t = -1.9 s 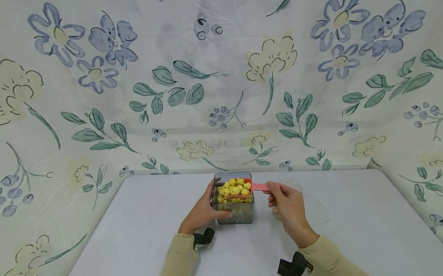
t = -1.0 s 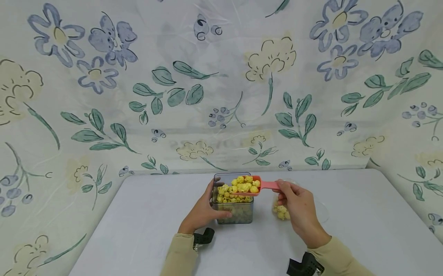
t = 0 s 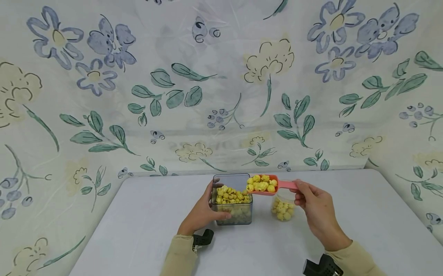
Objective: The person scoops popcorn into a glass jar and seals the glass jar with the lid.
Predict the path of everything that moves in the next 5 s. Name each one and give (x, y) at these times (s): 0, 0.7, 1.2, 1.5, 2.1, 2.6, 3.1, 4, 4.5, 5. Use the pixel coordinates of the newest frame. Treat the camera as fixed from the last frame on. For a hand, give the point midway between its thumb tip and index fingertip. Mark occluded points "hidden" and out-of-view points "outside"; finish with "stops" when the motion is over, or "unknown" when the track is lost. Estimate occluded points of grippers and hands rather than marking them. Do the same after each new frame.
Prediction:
pink plastic scoop: (273, 186) (290, 183) (303, 185) (306, 186) (315, 187) (316, 188) (316, 188) (317, 186) stops
right hand: (284, 180) (302, 178) (313, 180) (317, 182) (326, 182) (326, 181) (326, 180) (327, 178) stops

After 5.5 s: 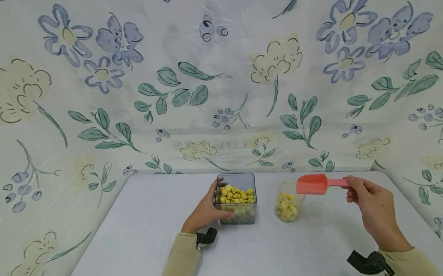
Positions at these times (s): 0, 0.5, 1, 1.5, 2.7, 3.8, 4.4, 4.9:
pink plastic scoop: (322, 184) (314, 178) (304, 178) (290, 177) (263, 178) (249, 182) (248, 185) (242, 188)
right hand: (332, 175) (324, 172) (313, 171) (300, 171) (268, 170) (243, 175) (241, 178) (234, 184)

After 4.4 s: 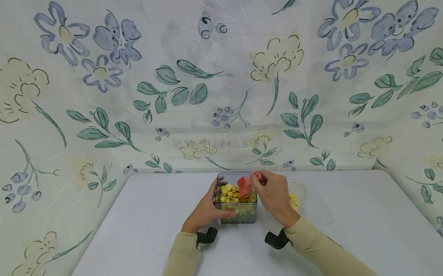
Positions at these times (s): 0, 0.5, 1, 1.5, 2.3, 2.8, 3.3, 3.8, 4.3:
pink plastic scoop: (248, 185) (242, 187) (246, 186) (246, 185) (238, 189) (237, 187) (237, 186) (236, 190) (236, 189)
right hand: (242, 178) (235, 184) (239, 178) (244, 176) (234, 181) (233, 180) (230, 178) (229, 182) (233, 180)

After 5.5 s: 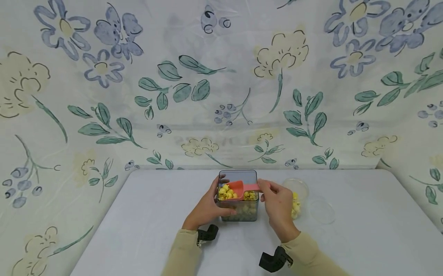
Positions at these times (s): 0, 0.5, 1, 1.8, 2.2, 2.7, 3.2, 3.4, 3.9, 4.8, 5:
pink plastic scoop: (239, 189) (240, 191) (241, 189) (248, 186) (251, 187) (259, 186) (269, 185) (274, 185) (285, 185) (306, 188) (309, 188)
right hand: (248, 180) (247, 182) (250, 181) (258, 179) (261, 179) (270, 179) (281, 180) (285, 180) (297, 181) (317, 183) (320, 183)

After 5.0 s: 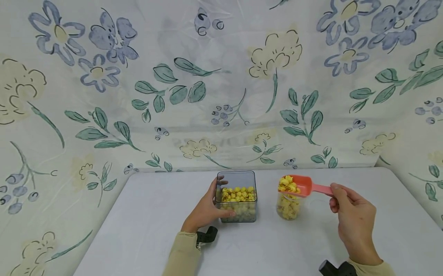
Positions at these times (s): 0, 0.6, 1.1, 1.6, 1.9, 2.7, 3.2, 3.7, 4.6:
pink plastic scoop: (307, 187) (312, 188) (316, 187) (318, 187) (320, 186) (321, 182) (305, 179) (288, 174) (262, 172)
right hand: (318, 181) (323, 182) (327, 180) (329, 178) (332, 178) (334, 175) (319, 172) (300, 165) (267, 162)

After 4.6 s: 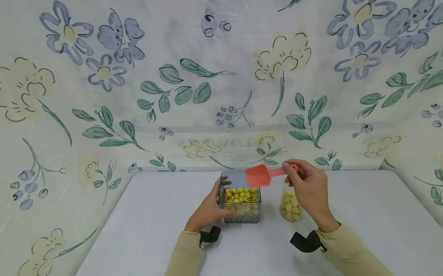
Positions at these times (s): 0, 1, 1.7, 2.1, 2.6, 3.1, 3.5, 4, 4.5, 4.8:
pink plastic scoop: (266, 174) (253, 179) (242, 193) (243, 195) (239, 196) (238, 195) stops
right hand: (272, 165) (245, 170) (232, 181) (235, 182) (231, 184) (232, 183) (235, 181) (235, 181) (239, 179) (242, 179)

